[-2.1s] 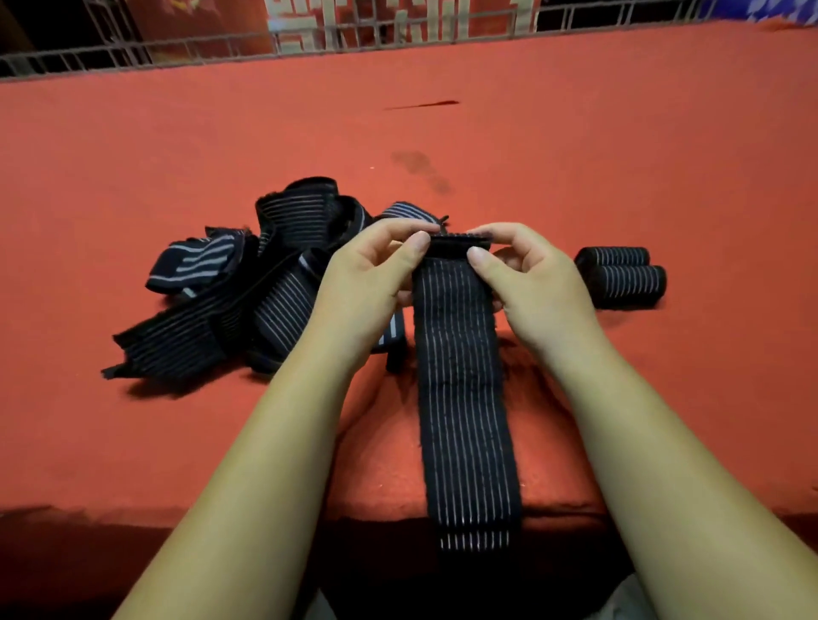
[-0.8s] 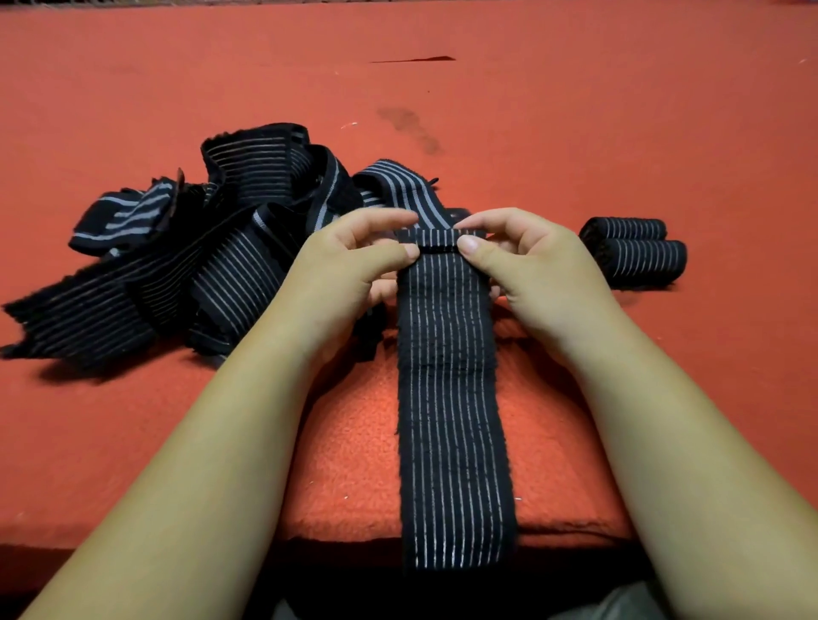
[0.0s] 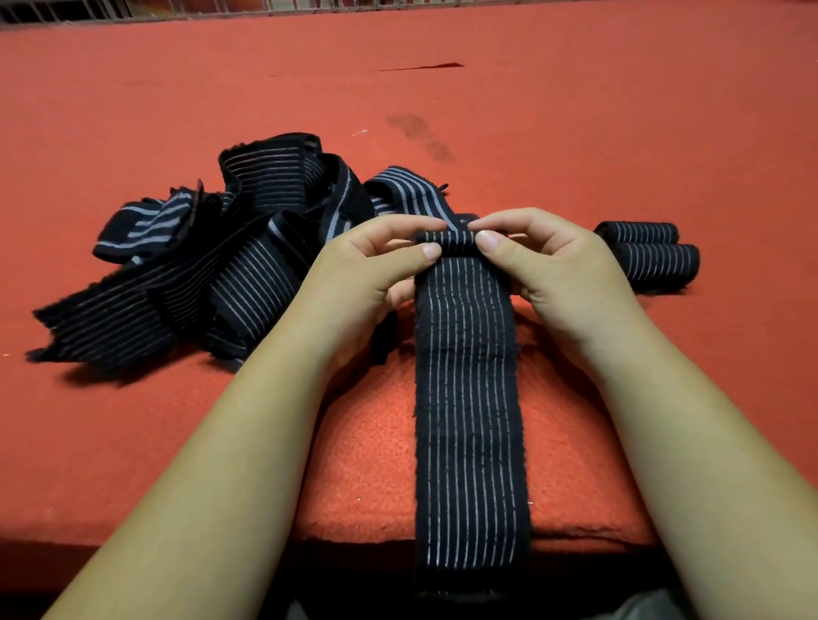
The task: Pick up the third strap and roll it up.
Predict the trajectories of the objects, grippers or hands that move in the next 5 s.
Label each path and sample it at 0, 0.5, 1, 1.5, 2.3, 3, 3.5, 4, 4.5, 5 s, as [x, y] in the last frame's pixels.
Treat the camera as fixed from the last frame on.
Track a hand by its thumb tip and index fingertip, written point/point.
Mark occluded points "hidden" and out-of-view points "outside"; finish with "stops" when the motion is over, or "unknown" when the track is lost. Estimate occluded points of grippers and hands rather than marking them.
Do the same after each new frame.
black pinstriped elastic strap: [469, 390] [467, 390] [467, 389] [469, 388] [470, 388] [470, 388] [467, 388] [472, 389] [468, 381] [466, 368]
left hand: [432, 255]/[440, 234] [431, 266]/[440, 248] [427, 262]/[431, 239] [429, 250]/[432, 242] [429, 246]/[437, 242] [437, 280]/[441, 231] [434, 266]/[443, 237] [430, 278]/[439, 251] [436, 274]/[439, 239] [434, 260]/[441, 245]
right hand: [485, 241]/[475, 233] [482, 257]/[480, 225] [481, 249]/[473, 230] [494, 236]/[484, 239] [489, 251]/[489, 233] [495, 269]/[497, 245] [490, 261]/[485, 241] [494, 261]/[489, 235] [490, 266]/[490, 234] [488, 266]/[485, 237]

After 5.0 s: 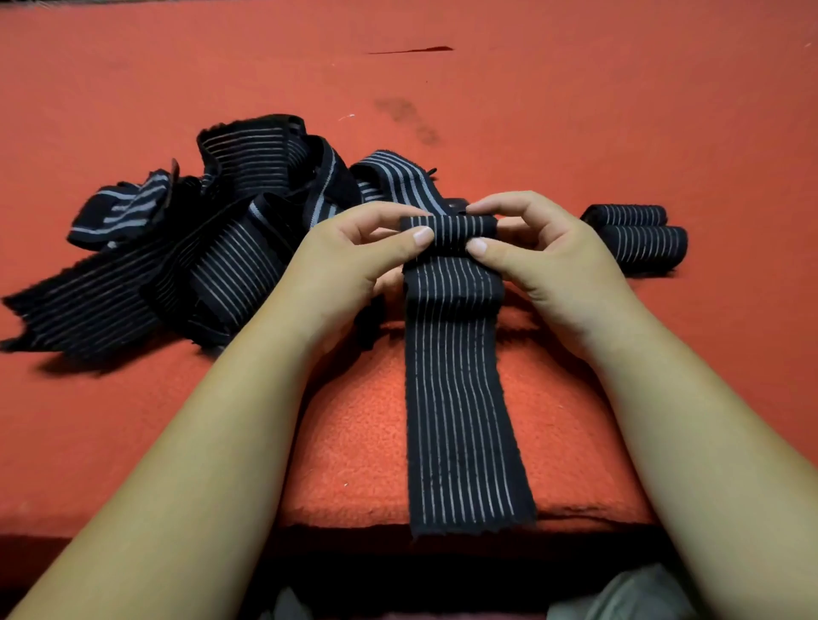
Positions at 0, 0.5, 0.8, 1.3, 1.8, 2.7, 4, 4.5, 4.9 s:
black pinstriped elastic strap: [454, 352] [457, 340] [455, 328] [456, 326] [450, 322] [451, 308] [451, 290] [451, 282] [452, 274]
left hand: [421, 242]/[428, 227] [417, 236]/[422, 231] [417, 233]/[412, 229] [425, 269]/[440, 229] [415, 264]/[424, 210] [425, 244]/[434, 229] [426, 252]/[423, 217] [421, 238]/[422, 218] [424, 250]/[418, 231]
right hand: [476, 248]/[472, 218] [481, 235]/[477, 215] [484, 233]/[479, 219] [482, 241]/[483, 215] [483, 256]/[479, 223] [480, 248]/[473, 221] [477, 240]/[473, 216] [485, 232]/[477, 216] [485, 239]/[479, 219]

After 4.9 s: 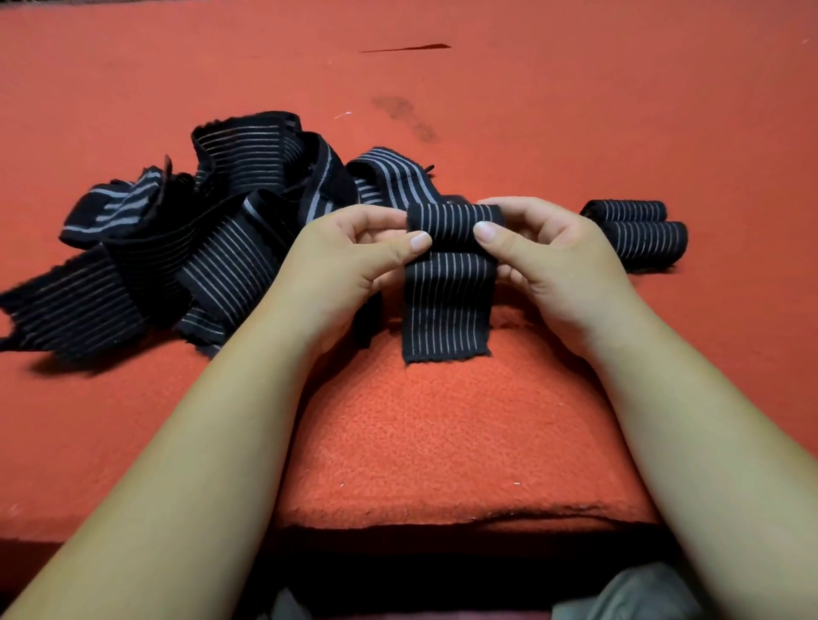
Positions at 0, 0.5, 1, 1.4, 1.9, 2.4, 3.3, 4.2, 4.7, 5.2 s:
black pinstriped elastic strap: [450, 271] [443, 263] [449, 252] [452, 251] [443, 247] [452, 244] [446, 238] [447, 228] [460, 234] [586, 252]
left hand: [421, 247]/[415, 228] [413, 234]/[405, 221] [415, 234]/[415, 204] [415, 224]/[422, 217] [408, 220]/[407, 203] [413, 221]/[408, 207] [413, 232]/[405, 213] [411, 236]/[399, 202] [423, 242]/[426, 217] [562, 268]/[539, 235]
right hand: [483, 235]/[477, 215] [479, 233]/[478, 213] [480, 225]/[480, 199] [483, 239]/[478, 205] [476, 233]/[475, 202] [478, 238]/[477, 198] [478, 247]/[473, 212] [473, 232]/[466, 205] [483, 243]/[482, 189] [622, 243]/[607, 220]

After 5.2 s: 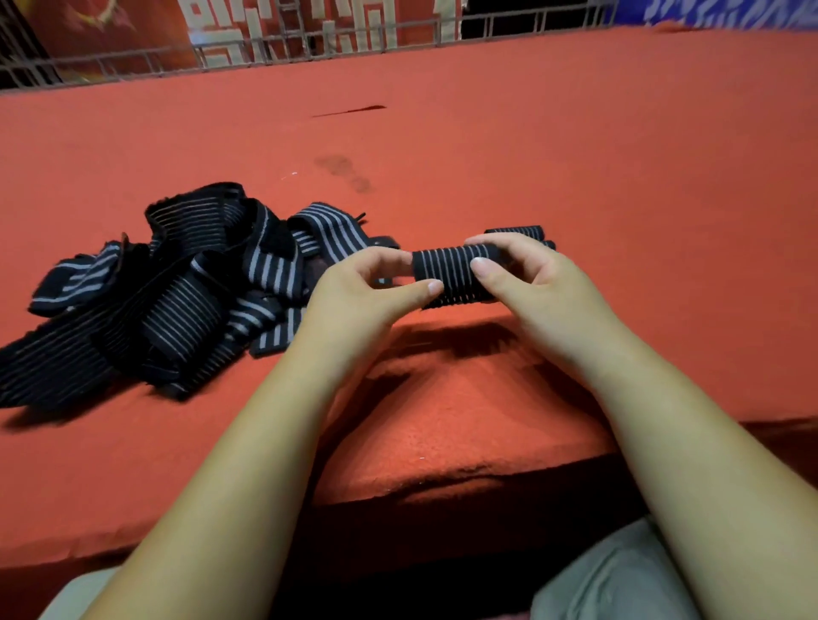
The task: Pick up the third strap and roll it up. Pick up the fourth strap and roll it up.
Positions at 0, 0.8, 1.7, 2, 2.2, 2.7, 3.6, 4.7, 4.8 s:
black pinstriped elastic strap: [455, 274] [531, 284] [544, 280] stops
black pinstriped elastic strap: [183, 316] [183, 316] [183, 316] [183, 316] [185, 316] [191, 315] [288, 323] [347, 320] [343, 329]
left hand: [437, 287]/[421, 265] [522, 301]/[510, 280] [419, 295]/[417, 279] [277, 300]/[286, 288] [185, 305]/[190, 278] [174, 322]/[160, 316] [198, 329]/[182, 283] [224, 297]/[236, 288] [221, 299]/[225, 278]
right hand: [477, 264]/[467, 249] [557, 277]/[554, 269] [501, 237]/[490, 235] [367, 254]/[359, 256] [309, 277]/[299, 279] [239, 325]/[233, 302] [273, 280]/[266, 287] [365, 276]/[366, 266] [378, 295]/[383, 288]

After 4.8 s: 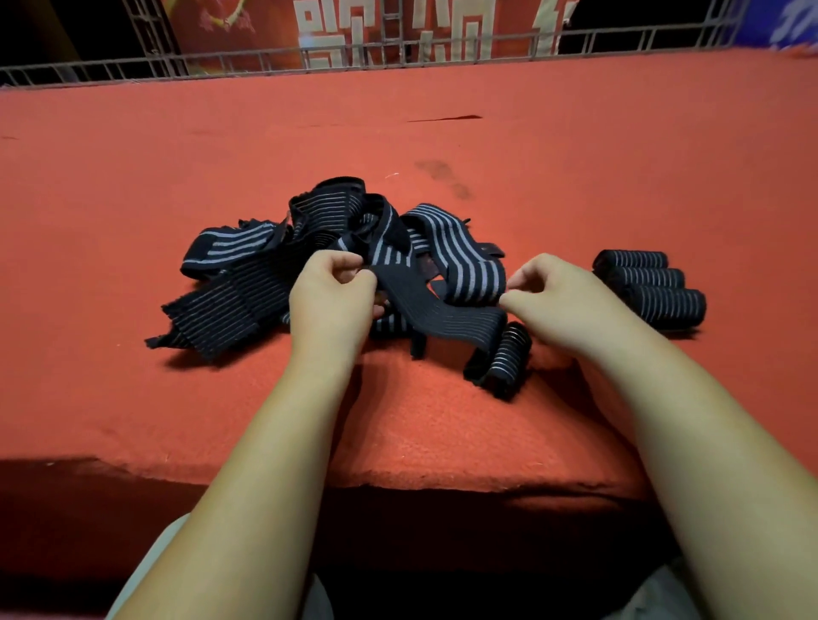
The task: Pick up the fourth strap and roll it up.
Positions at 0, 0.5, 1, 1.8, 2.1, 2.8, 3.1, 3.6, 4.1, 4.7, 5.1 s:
black pinstriped elastic strap: [460, 325] [492, 354] [498, 331] [536, 308] [498, 287] [470, 288] [467, 257] [456, 372] [435, 373] [426, 383] [427, 382]
black pinstriped elastic strap: [258, 289] [258, 289] [258, 289] [258, 289] [258, 289] [258, 289] [258, 289] [258, 289] [258, 289] [291, 271] [273, 282]
left hand: [361, 280]/[366, 262] [481, 369]/[492, 327] [425, 305]/[456, 284] [515, 317]/[520, 299] [489, 261]/[471, 290] [441, 208]/[454, 230] [409, 57]/[423, 116] [416, 137]/[425, 178] [337, 251]/[351, 275] [276, 302]/[266, 255] [232, 305]/[236, 280]
right hand: [504, 296]/[508, 291] [505, 333]/[529, 346] [534, 329]/[540, 335] [540, 273]/[530, 300] [565, 225]/[528, 260] [508, 247]/[503, 256] [507, 151]/[491, 174] [489, 186]/[478, 227] [416, 267]/[411, 279] [384, 274]/[380, 288] [379, 276]/[375, 289]

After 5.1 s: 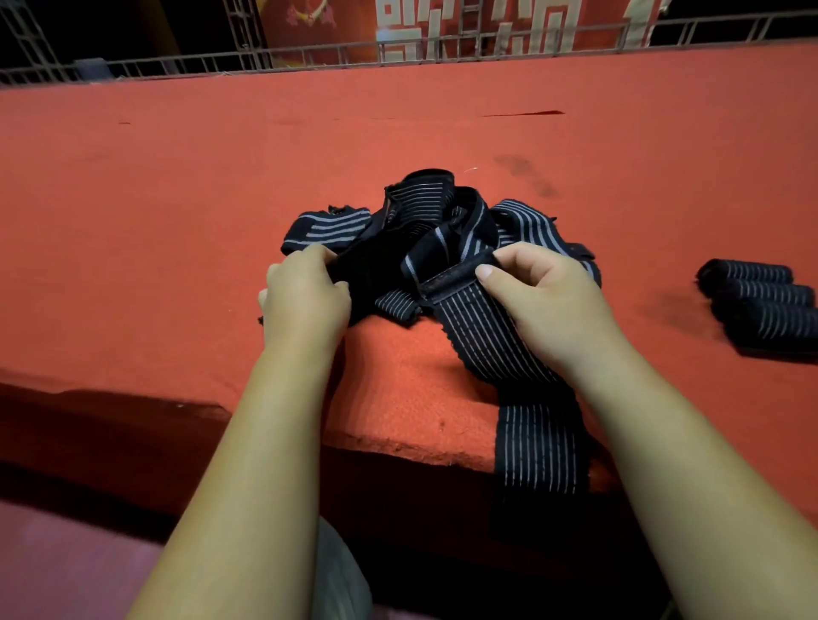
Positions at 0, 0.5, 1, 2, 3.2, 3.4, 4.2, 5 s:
black pinstriped elastic strap: [520, 377] [520, 381] [534, 382] [545, 413] [554, 401] [557, 403] [606, 389] [587, 435]
black pinstriped elastic strap: [368, 266] [382, 259] [462, 242] [503, 284] [534, 281] [530, 303] [572, 272] [520, 321]
left hand: [333, 285]/[337, 261] [359, 250]/[367, 236] [460, 289]/[472, 285] [489, 284]/[500, 277] [494, 267]/[487, 246] [483, 257]/[470, 225] [540, 266]/[555, 267] [512, 272]/[527, 259]
right hand: [485, 267]/[480, 280] [479, 276]/[476, 287] [523, 256]/[505, 258] [576, 322]/[569, 326] [596, 307]/[606, 317] [612, 308]/[617, 313] [652, 279]/[666, 292] [657, 307]/[626, 309]

